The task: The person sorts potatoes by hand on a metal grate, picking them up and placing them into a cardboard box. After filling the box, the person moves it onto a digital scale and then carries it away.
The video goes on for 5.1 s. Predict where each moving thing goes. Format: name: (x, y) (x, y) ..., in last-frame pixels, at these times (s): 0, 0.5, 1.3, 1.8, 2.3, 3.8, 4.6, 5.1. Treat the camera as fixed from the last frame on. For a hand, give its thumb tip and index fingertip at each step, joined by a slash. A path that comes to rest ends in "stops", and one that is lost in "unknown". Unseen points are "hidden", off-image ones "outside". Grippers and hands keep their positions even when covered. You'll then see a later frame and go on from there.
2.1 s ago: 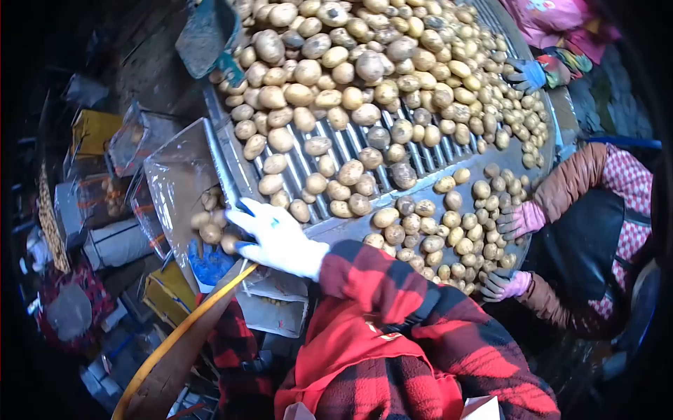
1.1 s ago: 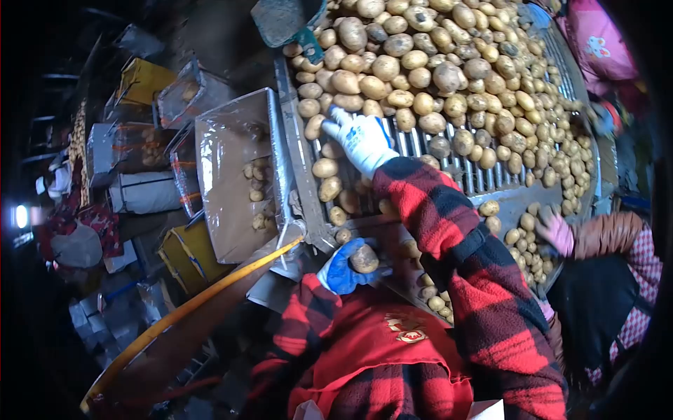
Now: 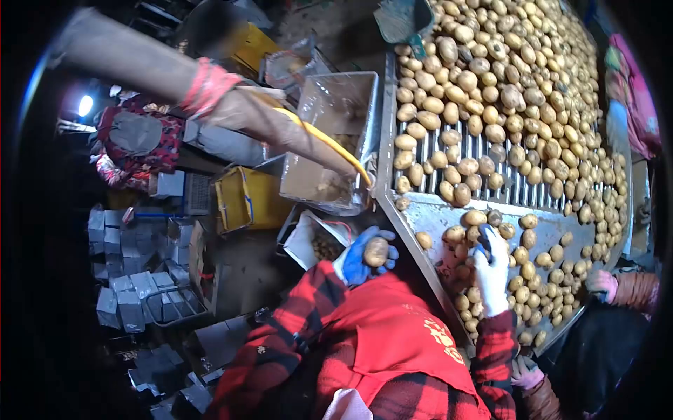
dark brown potato: (375, 251) (270, 133) hidden hidden hidden hidden hidden hidden
left hand: (371, 225)/(387, 234) (261, 138)/(273, 136) (439, 249)/(449, 238) (443, 253)/(453, 242) (489, 231)/(506, 215) (504, 195)/(521, 176) (483, 210)/(496, 198) (474, 214)/(490, 198)
right hand: (480, 251)/(484, 231) (442, 330)/(453, 318) (438, 345)/(452, 339) (464, 334)/(476, 326) (489, 254)/(502, 235) (547, 193)/(562, 186) (458, 272)/(475, 252) (530, 298)/(543, 286)

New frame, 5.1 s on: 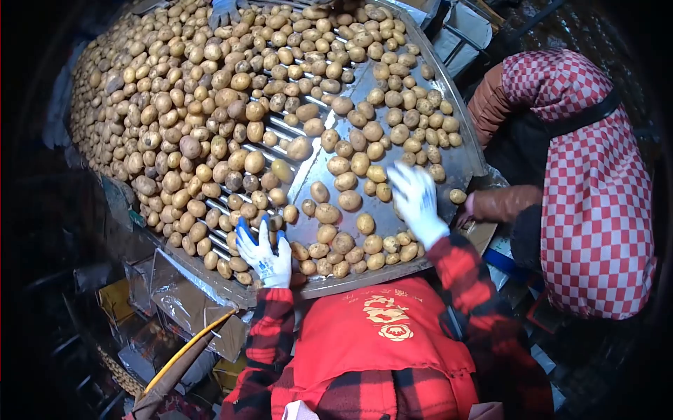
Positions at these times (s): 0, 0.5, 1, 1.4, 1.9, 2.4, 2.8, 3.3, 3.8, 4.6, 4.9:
handful of small potatoes: hidden hidden (322, 265) (318, 290) (321, 296) (315, 316) (298, 306) (270, 317) (278, 286) (269, 292) (285, 320)
left hand: (279, 236)/(266, 218) (301, 244)/(318, 231) (318, 247)/(327, 236) (320, 276)/(322, 258) (322, 284)/(325, 264) (308, 296)/(317, 283) (279, 284)/(296, 270) (254, 302)/(266, 297) (261, 270)/(275, 263) (249, 282)/(257, 283) (269, 302)/(289, 301)
right hand: (396, 192)/(389, 174) (353, 172)/(351, 155) (383, 186)/(374, 173) (370, 234)/(369, 210) (366, 226)/(355, 212) (316, 199)/(302, 180) (278, 265)/(269, 255) (270, 283)/(254, 276) (305, 204)/(301, 195) (313, 216)/(296, 195) (328, 269)/(326, 259)

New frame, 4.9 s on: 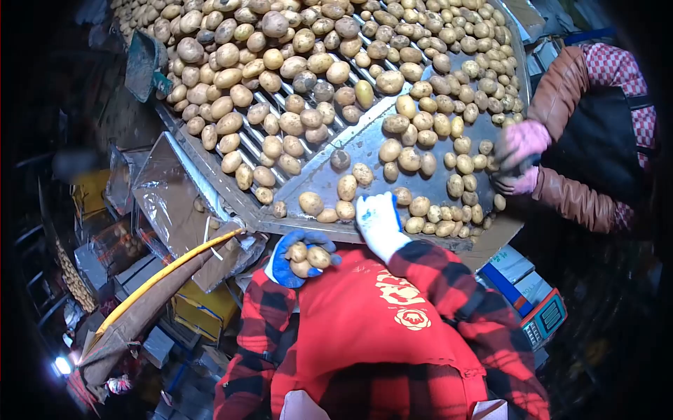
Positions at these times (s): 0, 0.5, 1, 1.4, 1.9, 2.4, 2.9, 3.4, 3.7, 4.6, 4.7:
handful of small potatoes: (307, 259) (323, 260) (314, 246) (313, 252) (308, 234) (497, 244) hidden hidden hidden hidden hidden
left hand: (295, 233)/(320, 238) (315, 239)/(347, 237) (302, 223)/(336, 216) (306, 234)/(334, 227) (300, 207)/(330, 207) (498, 254)/(494, 242) (392, 219)/(391, 204) (341, 170)/(337, 150) (318, 73)/(304, 50) (339, 124)/(332, 100) (337, 143)/(330, 116)
right hand: (365, 217)/(368, 205) (363, 186)/(360, 160) (385, 235)/(374, 218) (385, 231)/(377, 212) (363, 225)/(351, 209) (490, 263)/(492, 254) (400, 205)/(410, 174) (410, 152)/(411, 122) (348, 70)/(340, 44) (373, 92)/(375, 62) (358, 131)/(357, 99)

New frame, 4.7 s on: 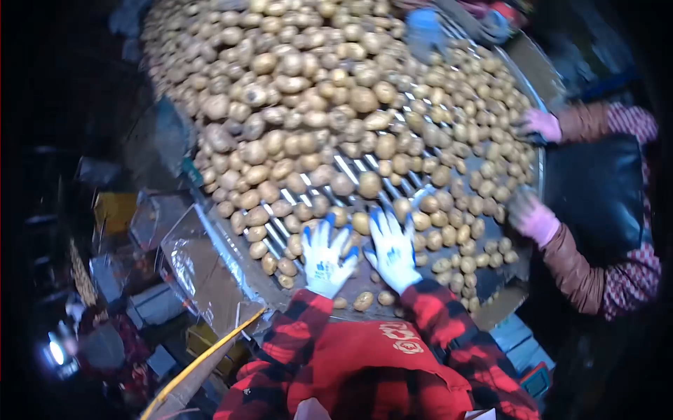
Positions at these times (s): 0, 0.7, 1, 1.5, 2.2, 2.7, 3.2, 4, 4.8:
handful of round potatoes: hidden hidden hidden hidden hidden hidden (339, 183) (361, 160) (347, 164)
left hand: (352, 252)/(348, 228) (309, 260)/(303, 245) (330, 245)/(320, 222) (330, 244)/(321, 222) (326, 242)/(318, 224) (322, 215)/(320, 195) (334, 166)/(346, 156) (343, 142)/(370, 137) (369, 166)/(365, 147)
right hand: (372, 242)/(374, 213) (312, 180)/(313, 163) (354, 208)/(349, 193) (316, 106)/(298, 83) (310, 167)/(299, 152) (362, 138)/(348, 120) (370, 129)/(369, 105) (419, 130)/(420, 112) (362, 72)/(355, 58)

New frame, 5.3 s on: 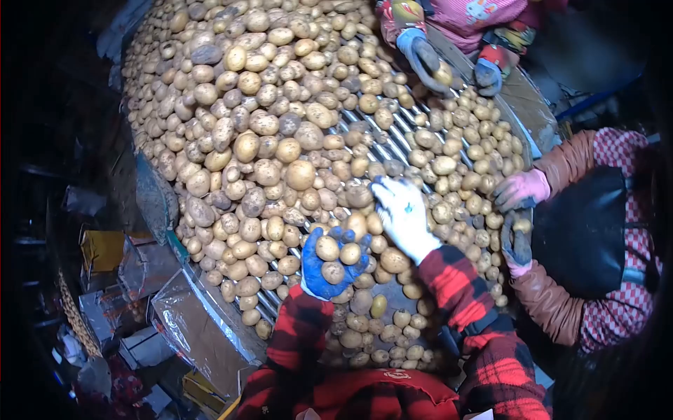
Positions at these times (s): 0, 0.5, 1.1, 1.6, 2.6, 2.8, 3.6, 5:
handful of round potatoes: (336, 257) (373, 292) (497, 360) hidden hidden hidden hidden hidden
left hand: (313, 231)/(339, 230) (360, 278)/(373, 258) (435, 321)/(440, 297) (372, 230)/(364, 208) (375, 296)/(368, 276) (373, 298)/(369, 285) (391, 274)/(401, 259) (413, 216)/(431, 210)
right hand: (381, 208)/(373, 189) (389, 285)/(388, 253) (513, 358)/(504, 346) (438, 301)/(446, 278) (417, 197)/(424, 169) (416, 236)/(418, 217) (466, 180)/(475, 172) (426, 145)/(425, 125)

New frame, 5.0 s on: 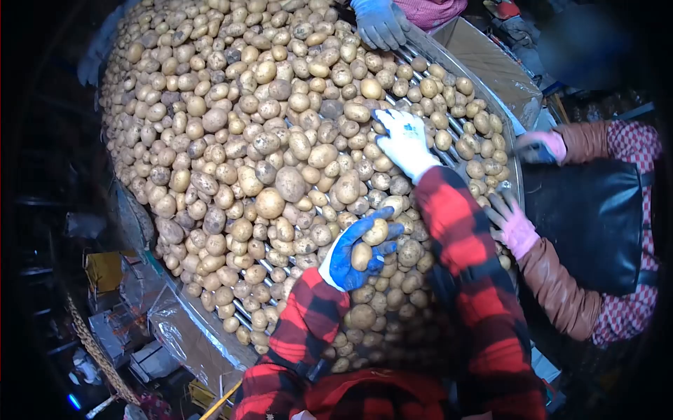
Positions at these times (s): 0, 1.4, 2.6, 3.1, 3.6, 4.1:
handful of oval potatoes: (368, 244) (284, 250) (251, 270) (250, 270) (254, 268) (248, 267)
left hand: (363, 219)/(388, 209) (260, 229)/(288, 218) (225, 255)/(251, 232) (225, 257)/(253, 235) (235, 254)/(265, 235) (237, 256)/(250, 245)
right hand: (383, 136)/(381, 114) (315, 91)/(305, 77) (211, 97)/(199, 89) (203, 83)/(200, 73) (200, 79)/(198, 66) (188, 110)/(191, 103)

